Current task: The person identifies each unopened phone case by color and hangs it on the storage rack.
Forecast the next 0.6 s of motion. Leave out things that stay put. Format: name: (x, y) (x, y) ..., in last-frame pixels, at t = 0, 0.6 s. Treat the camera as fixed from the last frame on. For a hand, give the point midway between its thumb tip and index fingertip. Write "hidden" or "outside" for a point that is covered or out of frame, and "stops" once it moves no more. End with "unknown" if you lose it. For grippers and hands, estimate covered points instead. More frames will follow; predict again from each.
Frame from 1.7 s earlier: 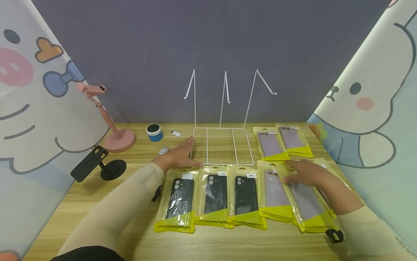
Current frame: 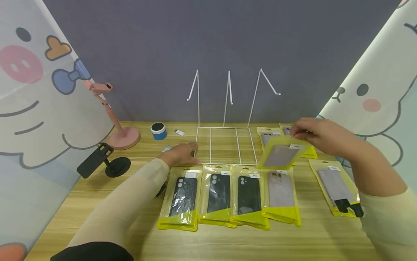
purple phone case in yellow pouch: (283, 153) (275, 124)
right hand: (297, 138) (290, 91)

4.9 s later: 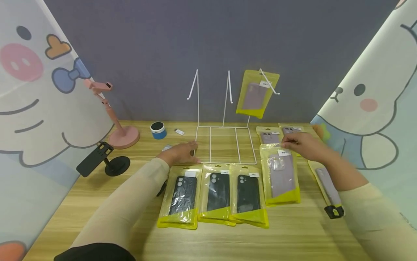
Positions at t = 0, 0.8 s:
purple phone case in yellow pouch: (281, 174) (270, 125)
right hand: (286, 148) (287, 94)

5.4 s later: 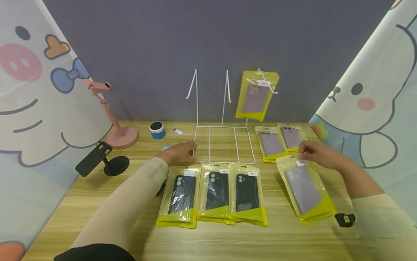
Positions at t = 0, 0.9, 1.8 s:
purple phone case in yellow pouch: (304, 187) (276, 141) (266, 119)
right hand: (304, 157) (290, 125) (282, 89)

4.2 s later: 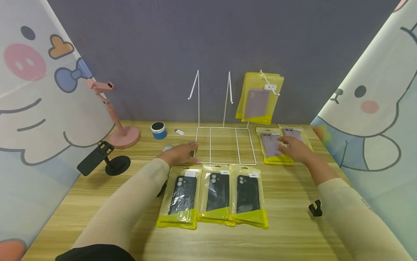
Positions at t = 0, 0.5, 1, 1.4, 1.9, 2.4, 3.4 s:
purple phone case in yellow pouch: (274, 146) (277, 170) (278, 172) (280, 170) (278, 161) (274, 136) (264, 114)
right hand: (280, 143) (280, 151) (278, 151) (286, 148) (287, 134) (290, 117) (282, 87)

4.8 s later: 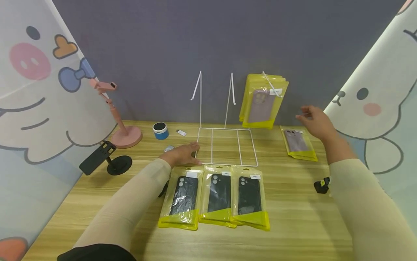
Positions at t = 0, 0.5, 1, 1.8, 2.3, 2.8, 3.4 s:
purple phone case in yellow pouch: (298, 143) (297, 142) (299, 178) (296, 183) (296, 174) (290, 152) (282, 129)
right hand: (303, 110) (297, 150) (299, 172) (296, 164) (302, 151) (299, 132) (297, 101)

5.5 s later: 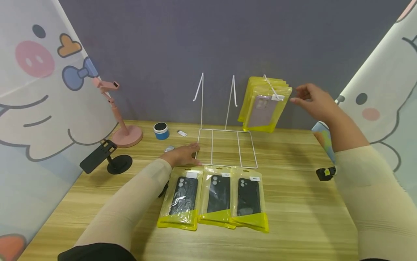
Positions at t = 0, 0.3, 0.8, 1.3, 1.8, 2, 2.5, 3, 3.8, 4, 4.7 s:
black phone case in yellow pouch: (182, 196) (182, 196) (182, 196) (182, 196) (182, 196) (182, 195) (182, 193) (190, 162) (196, 123) (197, 121) (200, 104)
right hand: (297, 91) (292, 121) (262, 154) (252, 160) unknown

